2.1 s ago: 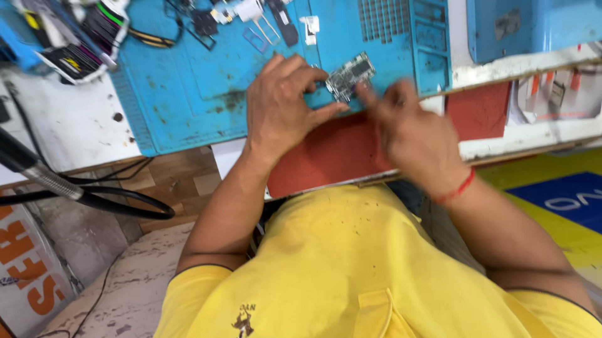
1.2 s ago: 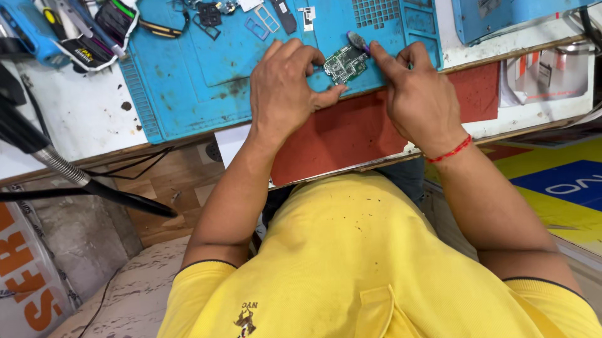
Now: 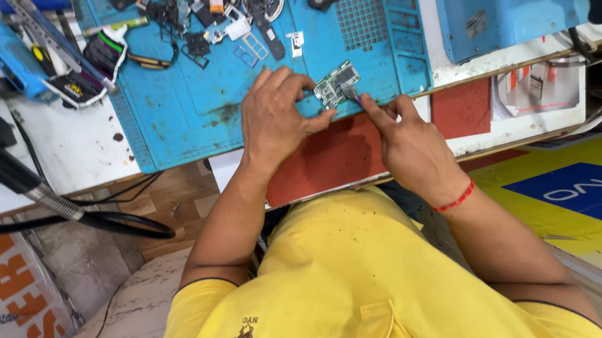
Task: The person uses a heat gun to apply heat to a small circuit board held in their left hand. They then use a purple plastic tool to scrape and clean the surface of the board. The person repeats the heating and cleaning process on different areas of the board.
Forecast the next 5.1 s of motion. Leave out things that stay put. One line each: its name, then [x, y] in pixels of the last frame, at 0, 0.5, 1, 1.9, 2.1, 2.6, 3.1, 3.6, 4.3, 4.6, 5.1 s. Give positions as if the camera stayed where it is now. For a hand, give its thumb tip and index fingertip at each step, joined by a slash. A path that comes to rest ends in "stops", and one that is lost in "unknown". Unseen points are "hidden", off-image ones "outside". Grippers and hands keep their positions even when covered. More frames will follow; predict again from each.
small green circuit board: [336, 84] [333, 89] [335, 82] [333, 78] [333, 78] [336, 78] [336, 77] [336, 77] [336, 77] [337, 72] [338, 78]
purple cleaning toothbrush: [357, 98] [338, 112] [329, 104] [338, 93] [345, 71] [342, 85] [338, 82] [347, 164] [346, 82] [350, 79] [337, 100]
left hand: [328, 108]/[307, 87] [327, 111]/[307, 90] [326, 111]/[307, 89] [326, 108]/[305, 78] [328, 111]/[307, 80] [331, 109]/[310, 85] [363, 123]/[347, 97] outside/[470, 337] [366, 137]/[349, 99] [334, 108]/[316, 78] [332, 110]/[314, 79]
right hand: [379, 117]/[358, 79] [382, 130]/[361, 100] [367, 118]/[350, 93] [375, 105]/[347, 82] [368, 101]/[340, 70] [371, 112]/[350, 85] [375, 117]/[348, 86] [365, 179]/[340, 150] [373, 127]/[347, 89] [377, 119]/[356, 88] [377, 117]/[353, 90]

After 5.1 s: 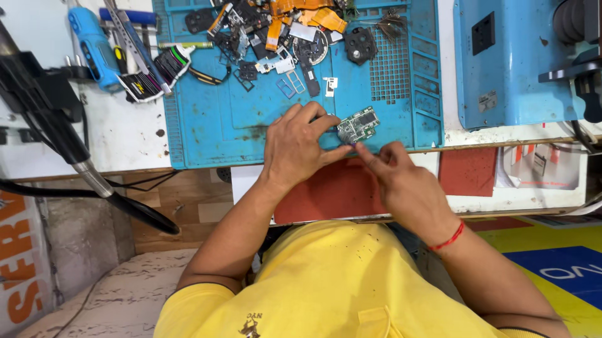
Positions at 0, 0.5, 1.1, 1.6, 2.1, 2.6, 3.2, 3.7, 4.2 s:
purple cleaning toothbrush: [353, 143] [354, 143] [370, 121] [355, 143] [349, 120] [361, 148] [369, 115] [355, 135] [351, 142]
left hand: [348, 150]/[337, 121] [347, 149]/[334, 123] [347, 148]/[332, 124] [346, 150]/[331, 126] [346, 151]/[331, 118] [342, 150]/[326, 114] [344, 148]/[333, 121] stops
right hand: [385, 164]/[368, 137] [382, 157]/[364, 131] [389, 156]/[373, 126] [380, 161]/[370, 137] [381, 162]/[361, 131] [384, 166]/[364, 134] [392, 158]/[371, 123] [390, 160]/[372, 131] [388, 155]/[363, 126]

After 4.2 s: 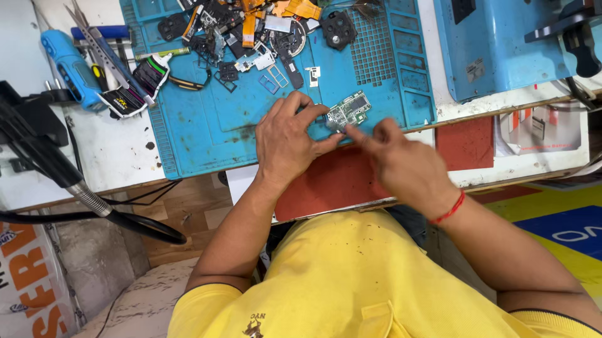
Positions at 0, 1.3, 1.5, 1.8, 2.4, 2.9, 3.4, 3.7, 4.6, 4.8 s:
purple cleaning toothbrush: [342, 129] [364, 96] [360, 105] [361, 102] [344, 128] [358, 113] [361, 98] [362, 133] [365, 102] [352, 125]
right hand: [383, 138]/[354, 111] [387, 144]/[363, 114] [381, 145]/[358, 116] [388, 142]/[367, 110] [376, 150]/[354, 118] [376, 145]/[360, 117] [388, 141]/[366, 116] [387, 151]/[361, 124] [380, 146]/[365, 119] [375, 144]/[359, 117]

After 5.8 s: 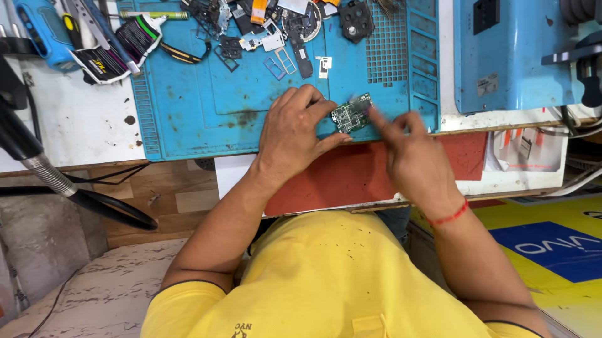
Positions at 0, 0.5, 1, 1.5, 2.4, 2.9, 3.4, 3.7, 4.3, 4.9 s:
small green circuit board: [353, 114] [351, 109] [351, 111] [349, 116] [348, 128] [353, 121] [352, 120] [352, 116] stops
purple cleaning toothbrush: [365, 110] [376, 90] [368, 95] [359, 121] [369, 118] [374, 112] [367, 110] [354, 126] [361, 126] [352, 129]
left hand: [344, 142]/[334, 108] [346, 140]/[330, 109] [346, 140]/[330, 112] [344, 145]/[330, 113] [342, 154]/[328, 125] [345, 147]/[329, 116] stops
right hand: [389, 150]/[368, 121] [397, 136]/[376, 108] [387, 145]/[372, 109] [373, 159]/[361, 128] [378, 166]/[367, 132] [387, 149]/[373, 117] [384, 139]/[368, 109] [385, 148]/[366, 123] [380, 152]/[366, 127] [387, 143]/[368, 119]

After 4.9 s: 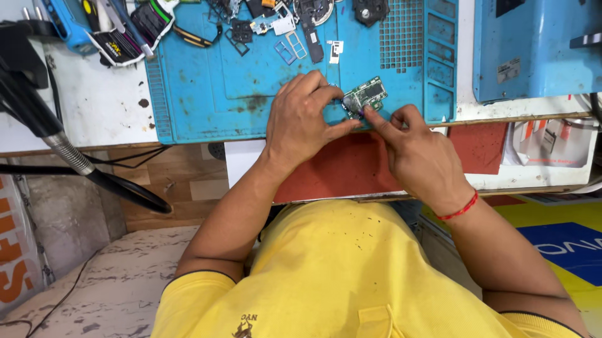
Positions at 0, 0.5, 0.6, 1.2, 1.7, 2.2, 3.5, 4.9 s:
purple cleaning toothbrush: [361, 112] [375, 81] [363, 87] [374, 101] [388, 91] [381, 85] [362, 115] [359, 117]
right hand: [398, 127]/[378, 101] [415, 101]/[384, 79] [414, 107]/[379, 88] [394, 133]/[373, 103] [407, 141]/[390, 107] [393, 134]/[381, 102] [389, 135]/[371, 104] [385, 140]/[369, 112]

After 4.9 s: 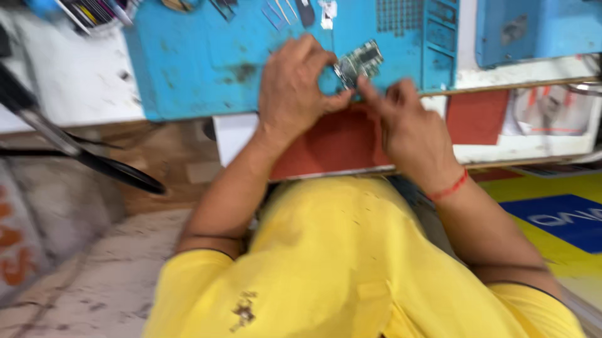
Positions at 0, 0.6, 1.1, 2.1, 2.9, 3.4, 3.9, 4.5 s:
small green circuit board: [358, 65] [354, 69] [354, 69] [360, 66] [345, 72] [345, 72] [349, 67] [364, 71]
purple cleaning toothbrush: [356, 82] [362, 60] [366, 76] [377, 67] [356, 54] [374, 68] [369, 61] [366, 82]
left hand: [346, 94]/[331, 66] [370, 105]/[352, 61] [451, 284]/[473, 252] [355, 89]/[347, 69] [346, 103]/[333, 75] [343, 96]/[334, 52] [344, 98]/[332, 67] [349, 96]/[339, 53]
right hand: [383, 106]/[366, 76] [384, 105]/[371, 76] [385, 114]/[370, 80] [387, 99]/[371, 57] [382, 100]/[360, 67] [382, 110]/[371, 76] [385, 110]/[372, 80] [391, 104]/[375, 74]

